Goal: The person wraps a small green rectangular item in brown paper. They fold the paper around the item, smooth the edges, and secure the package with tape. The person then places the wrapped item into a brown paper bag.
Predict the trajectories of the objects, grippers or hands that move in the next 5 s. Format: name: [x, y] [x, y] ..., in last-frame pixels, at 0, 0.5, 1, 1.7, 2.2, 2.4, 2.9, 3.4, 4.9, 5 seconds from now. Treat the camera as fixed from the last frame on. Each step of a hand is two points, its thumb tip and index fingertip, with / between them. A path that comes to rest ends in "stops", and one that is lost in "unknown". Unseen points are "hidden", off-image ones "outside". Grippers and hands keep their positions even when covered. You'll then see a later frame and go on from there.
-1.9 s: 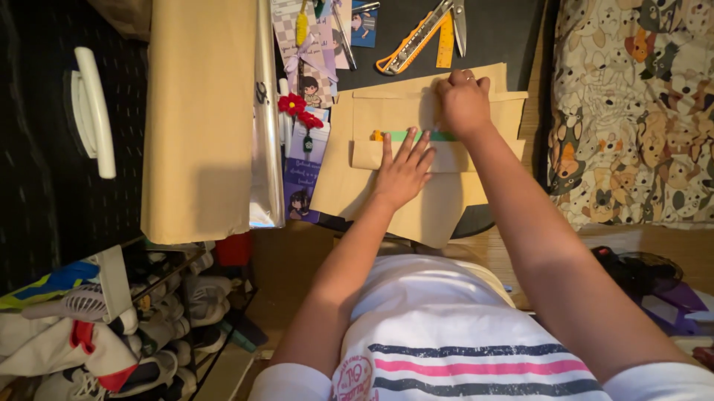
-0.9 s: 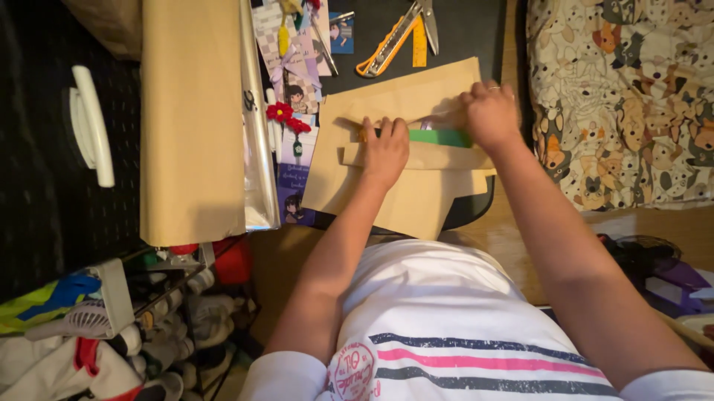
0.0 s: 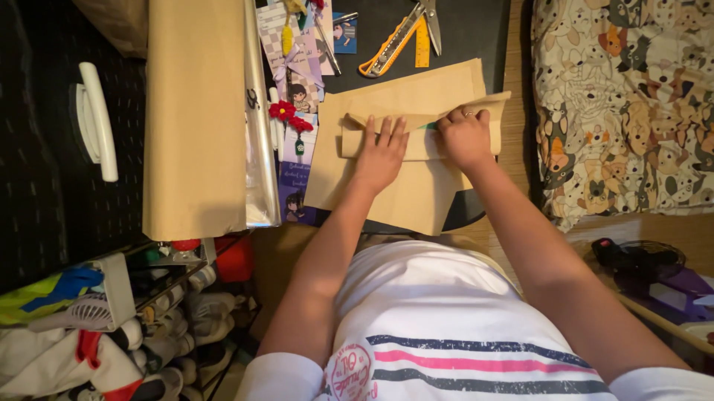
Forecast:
left hand: [400, 154]/[405, 130] [401, 153]/[399, 133] [397, 159]/[408, 142] [385, 157]/[397, 133] [384, 151]/[374, 119] [387, 150]/[379, 118] [359, 151]/[341, 136] [350, 134]/[345, 132] [409, 156]/[411, 129] [410, 161]/[415, 135]
right hand: [438, 137]/[444, 128] [451, 130]/[459, 141] [502, 105]/[474, 127] [499, 117]/[490, 124] [491, 141]/[505, 117] [439, 133]/[422, 106] [410, 159]/[404, 131] [406, 167]/[398, 142] [426, 162]/[426, 132] [426, 162]/[427, 133]

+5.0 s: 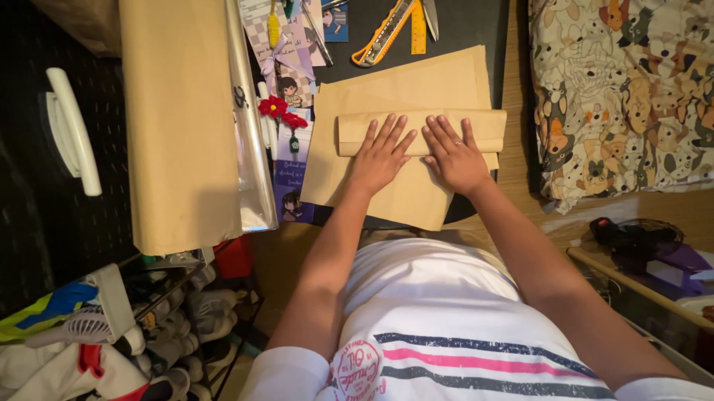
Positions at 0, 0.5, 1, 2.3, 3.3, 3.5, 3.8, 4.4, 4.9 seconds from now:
folded brown paper wrapper: [422, 131] [421, 131] [421, 125] [404, 14] outside outside outside outside outside
left hand: [409, 158]/[413, 130] [406, 133]/[412, 115] [402, 126]/[405, 111] [405, 51]/[404, 7] outside outside outside outside outside
right hand: [426, 159]/[426, 128] [425, 156]/[424, 128] [433, 147]/[421, 121] outside outside outside outside outside outside

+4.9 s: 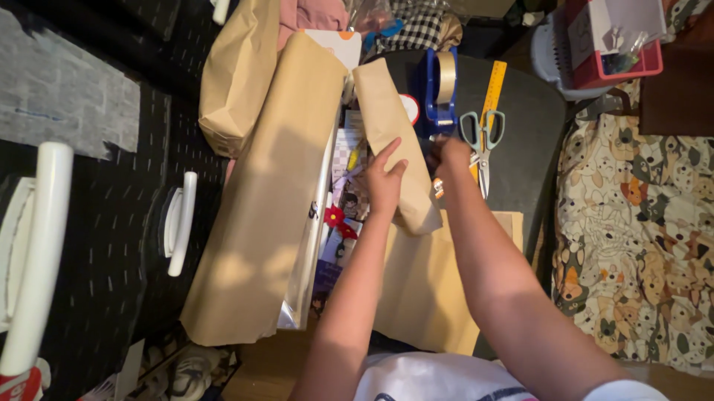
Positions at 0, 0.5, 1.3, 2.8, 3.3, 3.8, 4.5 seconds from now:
folded brown paper wrapper: [395, 145] [389, 130] [376, 144] [415, 134] [416, 128] [417, 128] [419, 136]
piece of clear tape: [438, 138] [412, 145] hidden [446, 144] [431, 143] [431, 142] hidden
left hand: [407, 162]/[398, 140] [407, 160]/[392, 127] [391, 163]/[372, 127] [427, 163]/[416, 117] [429, 164]/[419, 118] [426, 162]/[417, 120] [425, 175]/[417, 129]
right hand: [439, 138]/[438, 137] [420, 146]/[435, 112] [403, 196]/[405, 167] [456, 146]/[480, 116] [438, 135]/[462, 130] [435, 134]/[459, 131] [453, 121]/[457, 129]

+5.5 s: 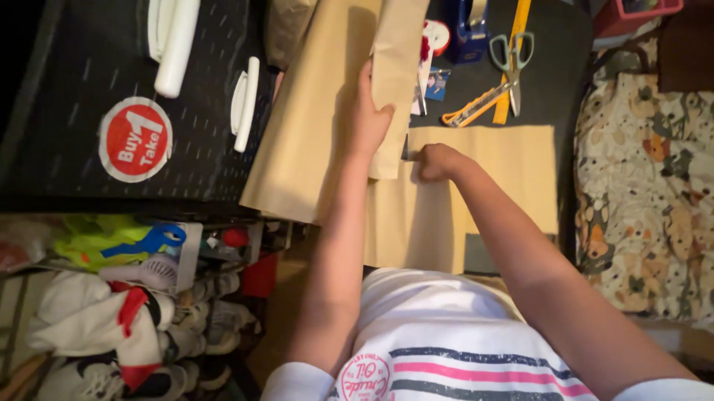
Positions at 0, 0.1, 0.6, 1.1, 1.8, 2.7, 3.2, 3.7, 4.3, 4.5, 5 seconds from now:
folded brown paper wrapper: [396, 78] [396, 76] [405, 66] [471, 116] [473, 154] [497, 84] [515, 57] [551, 66] [554, 64] [583, 77] [571, 108]
green rectangular card: hidden hidden hidden hidden hidden hidden hidden hidden hidden [444, 121] [417, 104]
loose brown paper sheet: [415, 217] [409, 210] [506, 80] [487, 177] [498, 190] [488, 145] [506, 123] stops
left hand: [388, 106]/[366, 61] [389, 103]/[372, 54] [405, 69]/[377, 26] [460, 130]/[457, 108] [489, 109]/[483, 109] [428, 99]/[438, 84] [437, 123]/[442, 108] [445, 120]/[461, 120] [454, 107]/[468, 103] [433, 117]/[437, 110] [380, 112]/[380, 110]
right hand: [426, 174]/[412, 159] [427, 170]/[418, 155] [537, 99]/[531, 92] [469, 195]/[477, 185] [489, 151]/[489, 141] [533, 95]/[527, 121] [525, 79]/[509, 83] [548, 68]/[548, 31] [509, 87]/[502, 58] [560, 80]/[550, 74] [548, 122]/[560, 113]

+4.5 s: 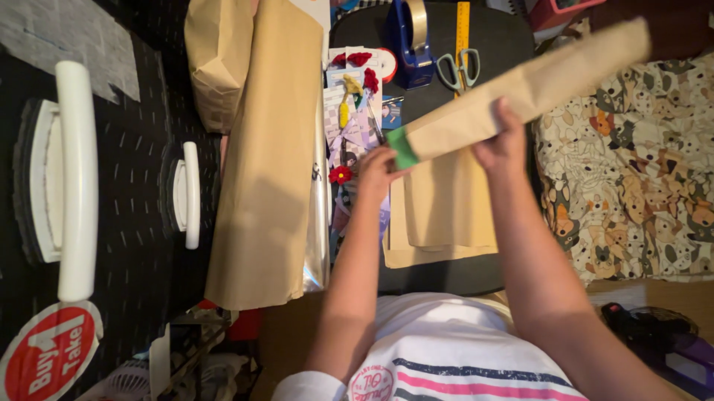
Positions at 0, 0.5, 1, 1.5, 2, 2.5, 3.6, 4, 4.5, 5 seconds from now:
folded brown paper wrapper: [524, 91] [521, 114] [462, 150] [464, 163] [462, 164] [464, 160] [466, 175] [469, 160] [460, 170] [458, 180]
green rectangular card: [400, 148] [370, 135] [379, 137] stops
piece of clear tape: hidden hidden [457, 148] [456, 155] [454, 163] hidden hidden [464, 159] hidden hidden
left hand: [388, 150]/[391, 140] [334, 155]/[334, 152] [438, 205]/[445, 177] [432, 220]/[442, 179] [434, 216]/[450, 184] [449, 208]/[454, 178] [443, 226]/[457, 176] [450, 227]/[454, 180] [434, 229]/[441, 185] [430, 207]/[442, 173]
right hand: [502, 99]/[492, 90] [502, 133]/[512, 119] [456, 175]/[490, 148] [435, 223]/[456, 172] [434, 229]/[454, 183] [462, 183]/[461, 168] [506, 124]/[510, 110] [472, 177]/[470, 168] [461, 184]/[457, 162] [450, 164]/[459, 156]

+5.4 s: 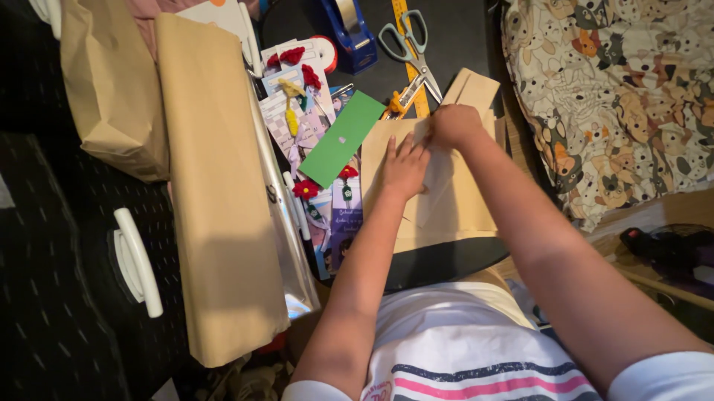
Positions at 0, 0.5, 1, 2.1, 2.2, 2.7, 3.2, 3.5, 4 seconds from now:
folded brown paper wrapper: [446, 154] [447, 150] [446, 145] [445, 138] [447, 142] [441, 124] [429, 149] [434, 169] [459, 128]
piece of clear tape: hidden hidden hidden [435, 137] [434, 137] [425, 144] [417, 150] [434, 147] [462, 141]
left hand: [422, 190]/[425, 150] [428, 197]/[433, 152] [430, 200]/[437, 153] [422, 208]/[434, 153] [420, 207]/[433, 154] [429, 159]/[418, 154] [393, 148]/[392, 149] [409, 123]/[407, 116] [439, 200]/[444, 162]
right hand: [431, 141]/[437, 131] [448, 133]/[444, 128] [445, 134]/[441, 129] [450, 144]/[442, 126] [459, 136]/[463, 113] [428, 204]/[444, 165] [461, 163]/[454, 138] [449, 171]/[446, 161] [466, 179]/[467, 161]

